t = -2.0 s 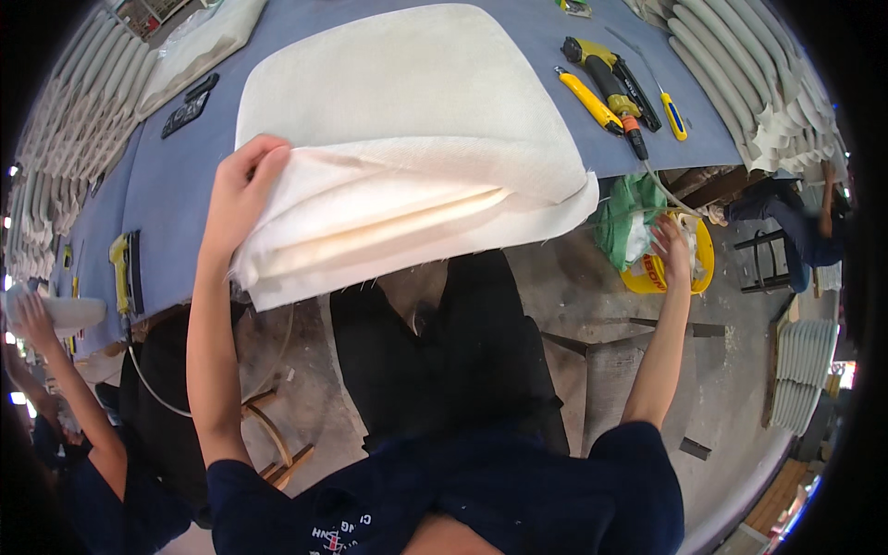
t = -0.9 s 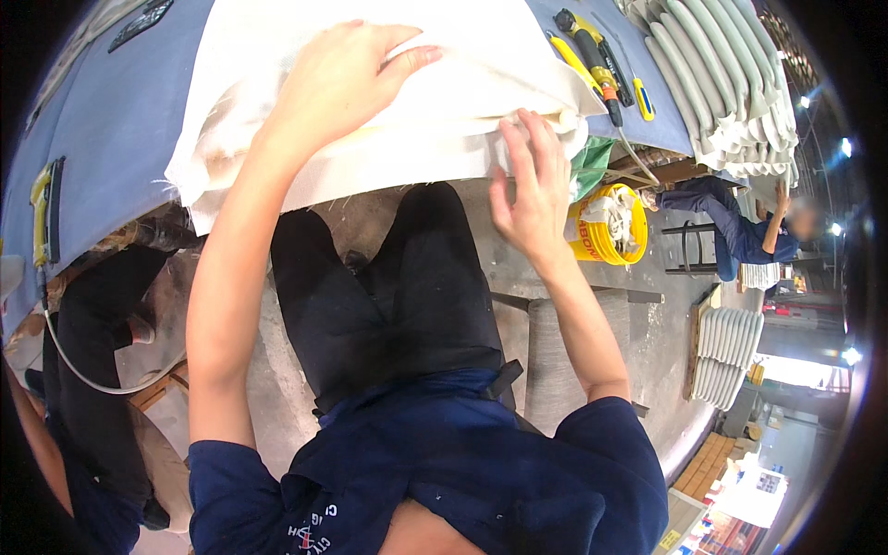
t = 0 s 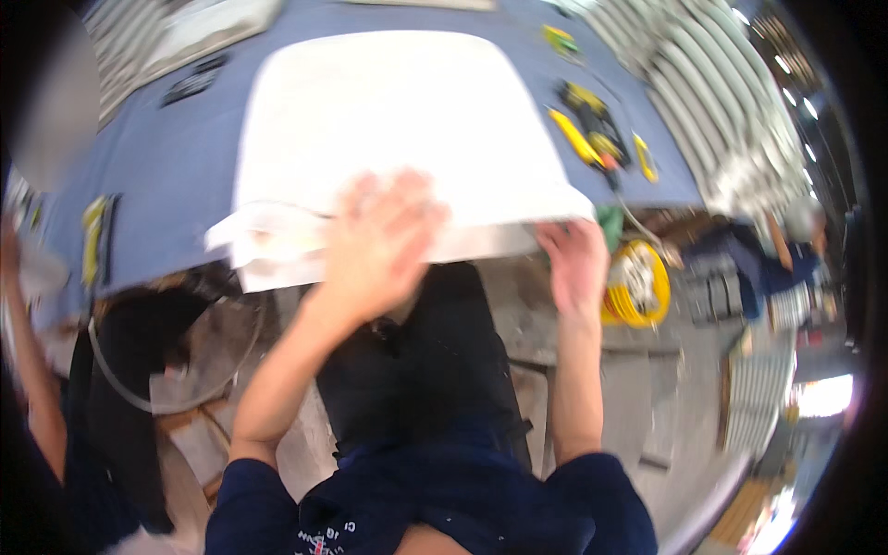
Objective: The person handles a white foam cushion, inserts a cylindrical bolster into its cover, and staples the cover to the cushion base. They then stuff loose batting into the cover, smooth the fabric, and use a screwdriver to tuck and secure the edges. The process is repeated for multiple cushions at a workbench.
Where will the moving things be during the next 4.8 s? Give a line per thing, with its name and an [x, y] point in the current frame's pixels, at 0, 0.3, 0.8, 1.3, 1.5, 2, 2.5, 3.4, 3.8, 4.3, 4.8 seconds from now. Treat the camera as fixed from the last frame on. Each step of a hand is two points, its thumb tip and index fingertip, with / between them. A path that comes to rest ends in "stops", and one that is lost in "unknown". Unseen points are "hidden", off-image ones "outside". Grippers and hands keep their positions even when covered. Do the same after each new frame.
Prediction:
white fabric-covered cushion: [395, 146] [389, 144] [386, 155] [389, 146] [389, 149] [398, 140] [402, 138] [405, 134] [423, 138] [444, 137] [433, 140]
yellow and black pneumatic staple gun: [594, 122] [594, 122] [594, 122] [594, 122] [594, 122] [594, 122] [594, 122] [594, 122] [594, 122] [594, 122] [626, 130]
left hand: [416, 237]/[442, 214] [255, 255]/[310, 274] [237, 235]/[264, 284] [245, 264]/[259, 304] [232, 267]/[246, 308] [237, 272]/[248, 313] [205, 258]/[225, 299] [405, 43]/[393, 35] [419, 185]/[446, 145] [402, 234]/[431, 176] [411, 226]/[454, 173]
right hand: [583, 214]/[563, 204] [600, 200]/[573, 207] [602, 208]/[580, 222] [595, 213]/[576, 215] [592, 214]/[570, 211] [488, 231]/[452, 229] [409, 214]/[389, 261] [403, 241]/[392, 276] [402, 242]/[389, 284] [583, 166]/[588, 168] [618, 131]/[624, 121]

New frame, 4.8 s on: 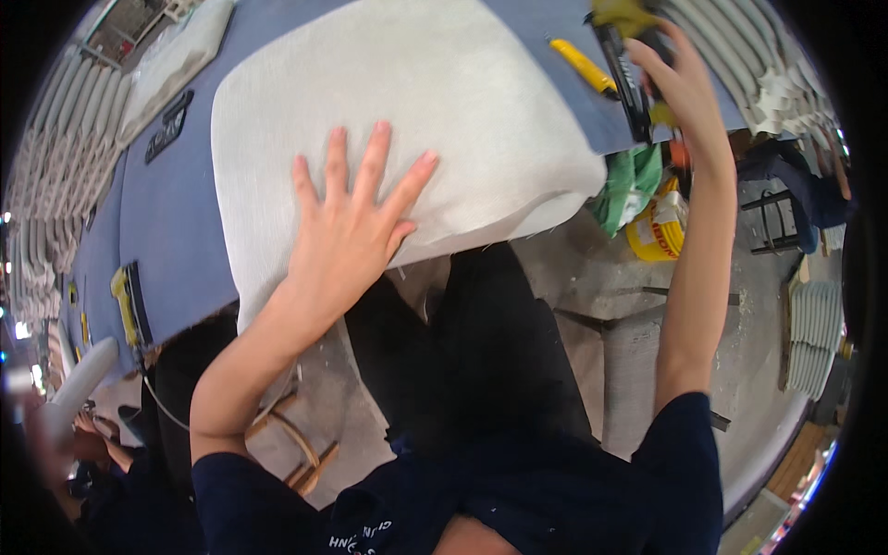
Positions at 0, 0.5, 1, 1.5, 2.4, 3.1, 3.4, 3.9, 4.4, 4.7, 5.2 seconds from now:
white fabric-covered cushion: [395, 125] [400, 134] [400, 126] [390, 119] [391, 124] [397, 110] [387, 117] [372, 130] [386, 132] [393, 123] [407, 129]
yellow and black pneumatic staple gun: [635, 49] [447, 297] [453, 287] [645, 65] [635, 75] stops
left hand: [402, 225]/[430, 158] [390, 222]/[438, 162] [387, 229]/[432, 163] [410, 240]/[412, 183] [422, 204]/[436, 145] [532, 181]/[559, 138] [538, 181]/[567, 136] [538, 182]/[569, 134] [480, 76]/[489, 44] [364, 3]/[357, 5] [438, 0]/outside
right hand: [626, 52]/[630, 38] [416, 321]/[429, 290] [428, 312]/[434, 281] [635, 82]/[648, 65] [590, 172]/[564, 200] [566, 188]/[529, 214] [508, 212]/[499, 187] [509, 193]/[508, 228] [507, 212]/[523, 240] [498, 221]/[514, 251] [501, 218]/[510, 249]

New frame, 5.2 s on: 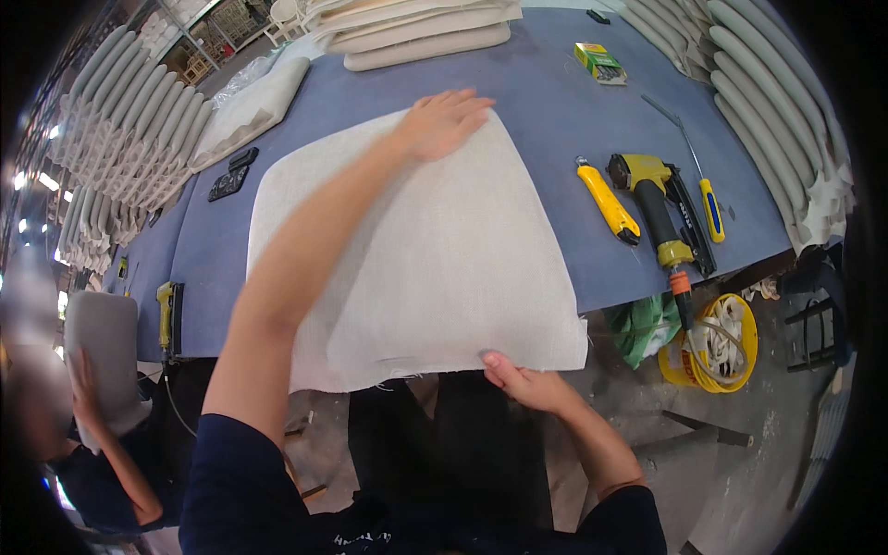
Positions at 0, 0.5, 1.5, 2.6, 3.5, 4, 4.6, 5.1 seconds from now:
white fabric-covered cushion: [423, 250] [421, 240] [420, 251] [411, 238] [368, 264] [393, 255] stops
yellow and black pneumatic staple gun: [659, 208] [659, 208] [663, 193] [534, 376] [626, 197] [647, 197] stops
left hand: [479, 111]/[481, 100] [471, 323]/[494, 268] [508, 319]/[544, 276] [488, 311]/[533, 271] [452, 409]/[462, 383] [264, 455]/[295, 455] [158, 366]/[169, 370] [149, 370]/[156, 372]
right hand: [486, 353]/[494, 379] [485, 347]/[495, 377] [659, 211]/[679, 181] [500, 383]/[512, 369] [615, 209]/[628, 184] [514, 240]/[506, 233] [516, 257]/[503, 238] [514, 267]/[501, 245]

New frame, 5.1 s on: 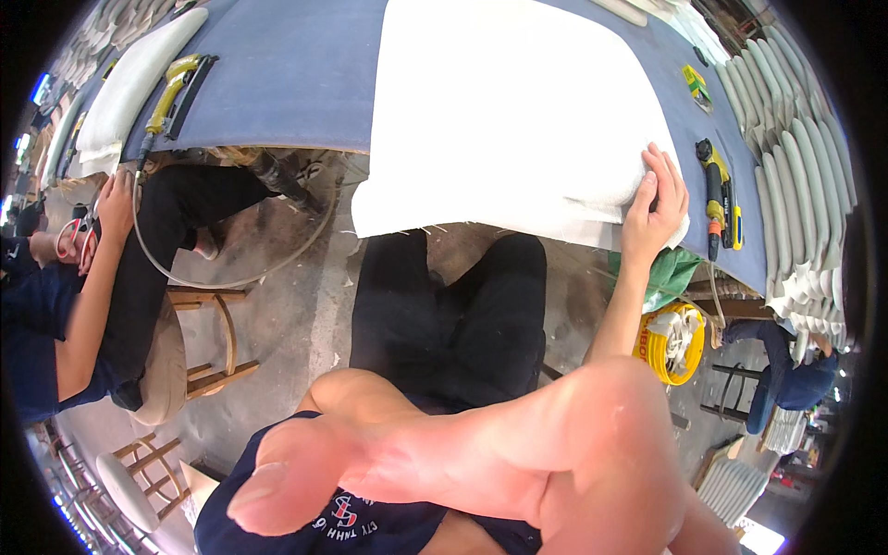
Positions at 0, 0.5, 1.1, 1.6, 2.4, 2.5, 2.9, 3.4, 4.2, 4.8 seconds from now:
left hand: [110, 177]/[118, 179] outside unknown
right hand: [652, 175]/[646, 155] [648, 175]/[644, 157] [648, 174]/[646, 157] [647, 178]/[644, 160] [617, 195]/[628, 165] [588, 200]/[604, 166] [451, 253]/[436, 229] [470, 208]/[428, 239] [459, 207]/[432, 239] [452, 223]/[426, 250]

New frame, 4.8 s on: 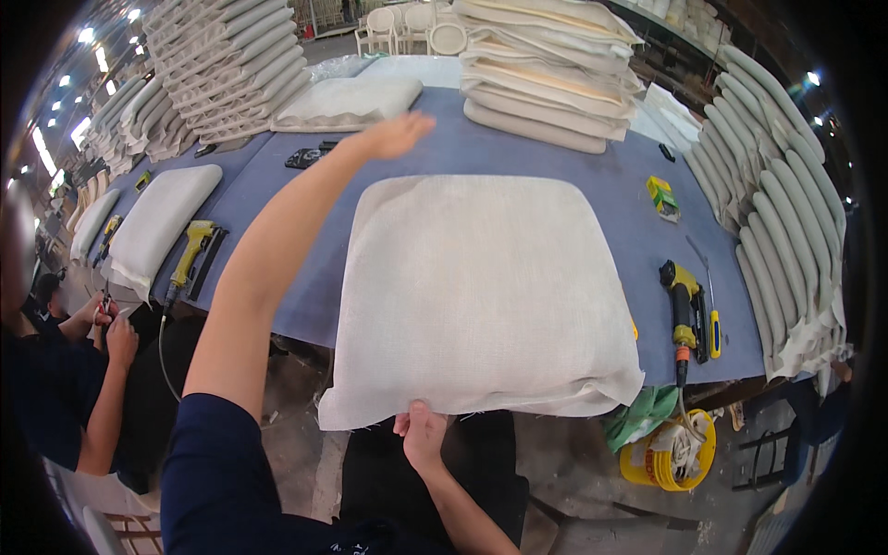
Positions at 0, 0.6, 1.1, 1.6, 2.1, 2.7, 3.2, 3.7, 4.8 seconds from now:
white fabric-covered cushion: [475, 294] [483, 298] [477, 306] [488, 300] [503, 282] [474, 318] [469, 323] [484, 287] [468, 283]
yellow and black pneumatic staple gun: [684, 305] [684, 305] [684, 305] [684, 305] [691, 292] [434, 475] [410, 468] [661, 351] [661, 293]
left hand: [427, 128]/[424, 126] [459, 182]/[456, 161] [427, 381]/[464, 344] [402, 390]/[452, 357] [415, 390]/[463, 360] [403, 387]/[461, 364] [395, 385]/[457, 365] [414, 390]/[450, 354] [399, 376]/[393, 330]
right hand: [411, 404]/[394, 424] [406, 397]/[390, 417] [409, 405]/[394, 431] [528, 407]/[527, 402] [679, 304]/[693, 279] [399, 469]/[426, 451] [390, 453]/[404, 442] [625, 371]/[644, 352] [650, 435]/[654, 428]

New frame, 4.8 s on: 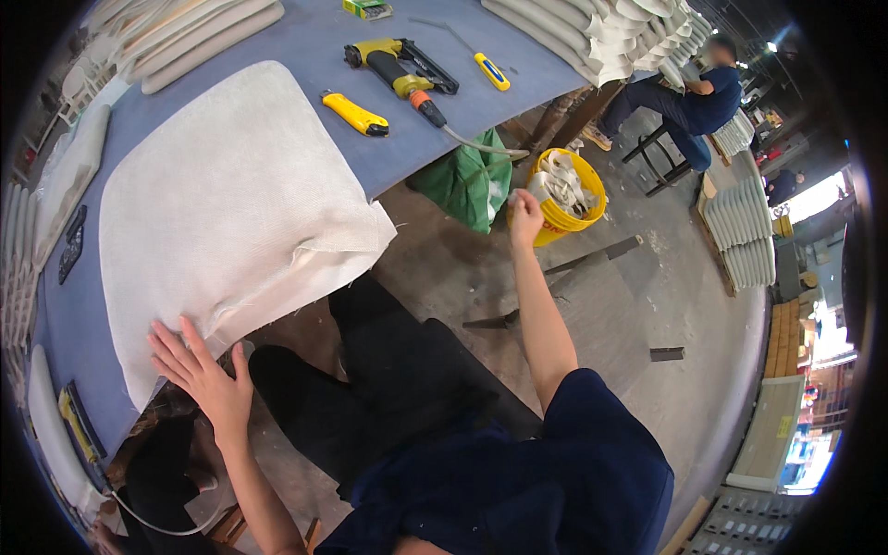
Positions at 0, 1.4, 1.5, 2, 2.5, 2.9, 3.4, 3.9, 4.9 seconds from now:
white fabric-covered cushion: [229, 215] [239, 231] [239, 231] [239, 231] [239, 231] [239, 231] [239, 231] [221, 214] [214, 214]
wad of white batting: hidden [467, 243] [419, 287] [332, 376] [337, 382] [336, 406] [320, 391] [248, 277] hidden
small tuft of white batting: hidden hidden hidden [349, 335] [344, 371] [344, 382] [432, 258] [449, 273] [382, 216]
left hand: [230, 342]/[180, 314] [318, 383]/[281, 348] [361, 380]/[325, 335] [324, 374]/[341, 361] [352, 391]/[359, 400] [351, 417]/[353, 417] [332, 389]/[345, 370] [340, 229]/[350, 206] [327, 180]/[317, 192]
right hand: [517, 199]/[516, 190] [499, 248]/[504, 244] [444, 296]/[449, 287] [356, 343]/[360, 329] [340, 387]/[331, 370] [346, 391]/[351, 386] [440, 250]/[427, 246] [451, 269]/[448, 263] [386, 221]/[383, 208]

